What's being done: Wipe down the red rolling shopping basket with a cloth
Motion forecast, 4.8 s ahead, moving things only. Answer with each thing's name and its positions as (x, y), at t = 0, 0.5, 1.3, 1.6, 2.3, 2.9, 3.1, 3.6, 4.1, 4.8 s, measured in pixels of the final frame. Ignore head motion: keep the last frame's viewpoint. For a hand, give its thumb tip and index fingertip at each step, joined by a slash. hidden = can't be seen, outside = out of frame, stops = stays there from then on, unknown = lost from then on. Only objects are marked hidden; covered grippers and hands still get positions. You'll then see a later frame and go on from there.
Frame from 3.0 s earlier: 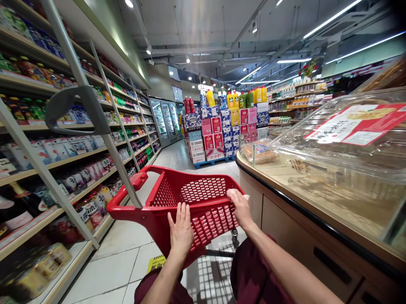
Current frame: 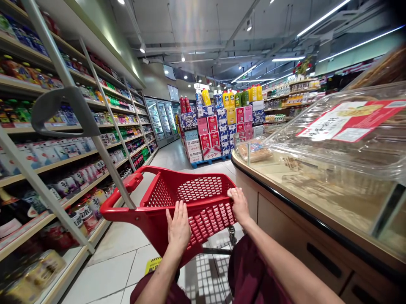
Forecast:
small white cloth: (234, 193) (212, 199) (210, 202) (224, 198) (222, 196) (202, 219) (200, 220) (181, 225) (145, 211) (216, 196)
left hand: (185, 222)/(186, 205) (188, 222)/(191, 204) (188, 224)/(190, 206) (188, 224)/(191, 206) (182, 226)/(185, 207) (174, 237)/(179, 216) (172, 241)/(176, 221) (154, 251)/(158, 228) (132, 258)/(132, 232) (162, 223)/(163, 203)
right hand: (234, 201)/(226, 190) (219, 207)/(208, 197) (218, 209)/(206, 200) (226, 208)/(217, 197) (227, 210)/(219, 200) (206, 223)/(197, 217) (201, 224)/(193, 219) (186, 228)/(177, 224) (146, 227)/(139, 220) (217, 202)/(210, 195)

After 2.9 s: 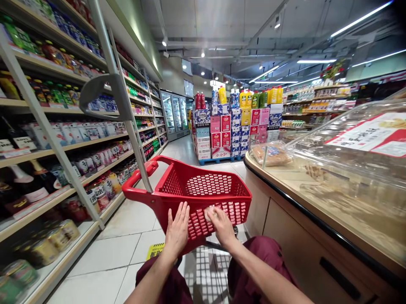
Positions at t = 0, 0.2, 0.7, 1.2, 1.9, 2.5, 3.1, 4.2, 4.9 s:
small white cloth: (211, 213) (209, 213) (191, 214) (160, 196) (227, 193) (235, 192) (226, 192) (136, 129) (162, 179)
left hand: (184, 225)/(190, 206) (181, 228)/(187, 210) (165, 234)/(169, 214) (145, 237)/(146, 213) (174, 210)/(177, 191) (180, 210)/(183, 193) (182, 212)/(185, 192) (139, 211)/(143, 190) (139, 212)/(142, 190)
right hand: (215, 217)/(206, 210) (210, 217)/(203, 211) (195, 219)/(188, 213) (160, 211)/(154, 204) (228, 199)/(221, 191) (240, 199)/(232, 189) (232, 201)/(223, 191) (144, 154)/(123, 147) (167, 196)/(156, 189)

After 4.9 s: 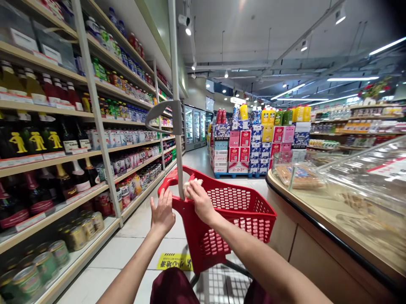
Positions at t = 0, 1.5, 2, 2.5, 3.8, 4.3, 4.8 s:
red rolling shopping basket: (219, 215) (223, 209) (219, 200) (213, 202) (217, 206) (215, 208) (210, 208)
small white cloth: (190, 186) (208, 202) (213, 193) (232, 191) (222, 189) (235, 186) (237, 186)
left hand: (168, 213)/(172, 193) (192, 207)/(189, 196) (196, 200)/(198, 192) (201, 193)/(197, 184) (208, 209)/(211, 190) (198, 211)/(202, 190) (186, 209)/(185, 191)
right hand: (193, 202)/(185, 194) (213, 210)/(205, 197) (219, 205)/(214, 191) (236, 196)/(227, 185) (230, 195)/(222, 187) (234, 192)/(225, 185) (236, 191)/(228, 184)

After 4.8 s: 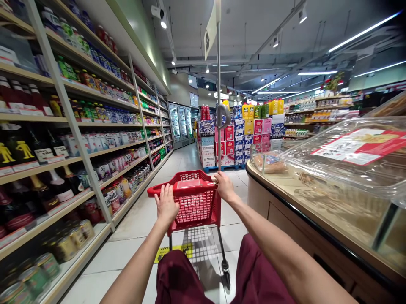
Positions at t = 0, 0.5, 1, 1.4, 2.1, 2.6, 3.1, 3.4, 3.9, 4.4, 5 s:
small white cloth: (216, 177) (203, 181) (192, 183) (189, 184) (199, 182) (194, 181) (198, 180) (201, 179) (198, 180) (181, 184) (176, 184)
left hand: (173, 203)/(171, 187) (175, 207)/(175, 188) (174, 207)/(175, 188) (174, 207)/(176, 188) (176, 206)/(177, 188) (176, 207)/(178, 188) (176, 207)/(177, 187) (177, 206)/(179, 188) (180, 201)/(181, 185) (182, 186)/(183, 182) (184, 186)/(185, 180)
right hand: (215, 181)/(209, 177) (208, 186)/(200, 179) (204, 186)/(195, 182) (203, 188)/(193, 182) (208, 188)/(198, 180) (206, 188)/(197, 179) unknown

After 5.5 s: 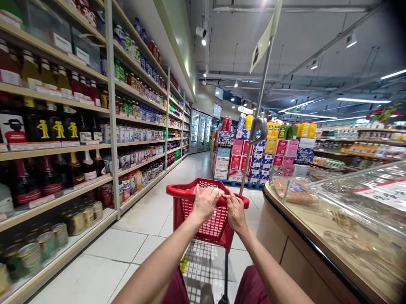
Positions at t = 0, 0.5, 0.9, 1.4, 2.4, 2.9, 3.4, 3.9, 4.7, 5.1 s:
red rolling shopping basket: (205, 212) (206, 211) (205, 211) (207, 213) (208, 210) (208, 210) (209, 210) (211, 211) (206, 202) (202, 208)
small white cloth: (216, 193) (195, 185) (189, 186) (204, 190) (197, 187) (207, 189) (186, 185) (194, 190) (226, 196) (217, 202)
left hand: (209, 194)/(213, 189) (201, 192)/(205, 187) (199, 190)/(201, 186) (199, 193)/(203, 188) (199, 194)/(202, 186) (201, 192)/(205, 187) (193, 190)/(197, 186) (194, 192)/(197, 190) (216, 202)/(220, 196) (211, 209)/(217, 202)
right hand: (229, 199)/(225, 188) (229, 199)/(226, 189) (229, 199)/(225, 190) (230, 199)/(229, 189) (224, 200)/(222, 190) (221, 200)/(219, 193) (224, 202)/(222, 195) (230, 201)/(227, 194) (239, 200)/(233, 196) (238, 200)/(234, 200)

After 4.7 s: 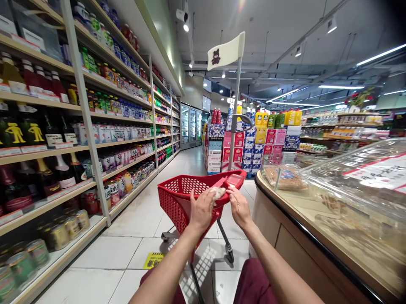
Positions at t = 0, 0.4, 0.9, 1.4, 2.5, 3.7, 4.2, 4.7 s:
red rolling shopping basket: (195, 203) (192, 210) (195, 214) (199, 217) (199, 217) (206, 213) stops
small white cloth: (217, 193) (208, 201) (195, 206) (203, 208) (187, 210) (178, 208) (183, 208) (202, 209)
left hand: (207, 202)/(211, 194) (202, 210)/(208, 201) (196, 213)/(201, 203) (188, 219)/(196, 208) (174, 220)/(182, 209) (176, 217)/(182, 207) (180, 215)/(185, 205) (189, 215)/(196, 205)
right hand: (230, 196)/(224, 193) (230, 196)/(225, 197) (233, 201)/(231, 200) (217, 212)/(215, 209) (219, 217)/(215, 210) (227, 208)/(222, 202) stops

